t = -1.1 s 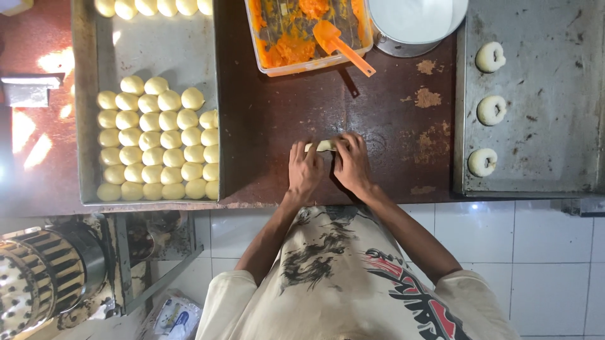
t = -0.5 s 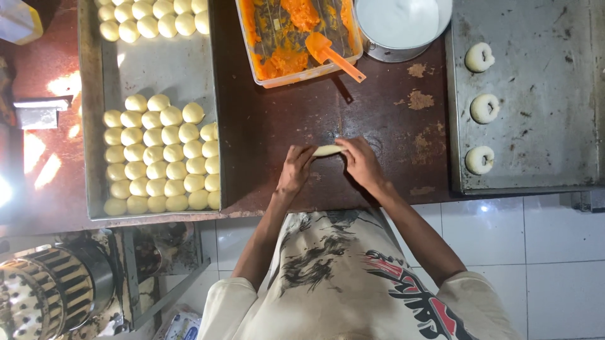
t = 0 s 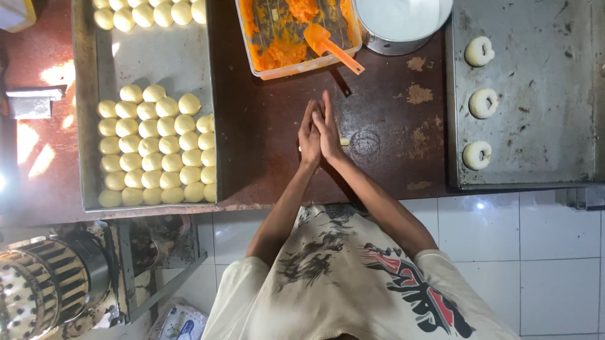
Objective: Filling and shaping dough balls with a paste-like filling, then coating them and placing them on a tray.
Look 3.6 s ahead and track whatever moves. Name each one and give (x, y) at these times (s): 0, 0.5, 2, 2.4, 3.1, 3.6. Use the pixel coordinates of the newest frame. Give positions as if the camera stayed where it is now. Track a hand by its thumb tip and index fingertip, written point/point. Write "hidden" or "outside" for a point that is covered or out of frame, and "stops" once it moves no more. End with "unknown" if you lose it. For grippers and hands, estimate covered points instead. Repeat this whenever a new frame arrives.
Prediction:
pale yellow dough roll: (324, 144) (325, 161) (324, 153) (320, 149) (323, 171) (312, 136)
left hand: (319, 121)/(313, 101) (335, 171)/(322, 139) (315, 158)/(300, 133) (302, 136)/(287, 115) (299, 181)/(282, 161) (282, 115)/(268, 94)
right hand: (317, 112)/(327, 92) (311, 164)/(324, 135) (334, 157)/(351, 130) (335, 140)/(362, 113) (343, 185)/(365, 155) (337, 120)/(362, 90)

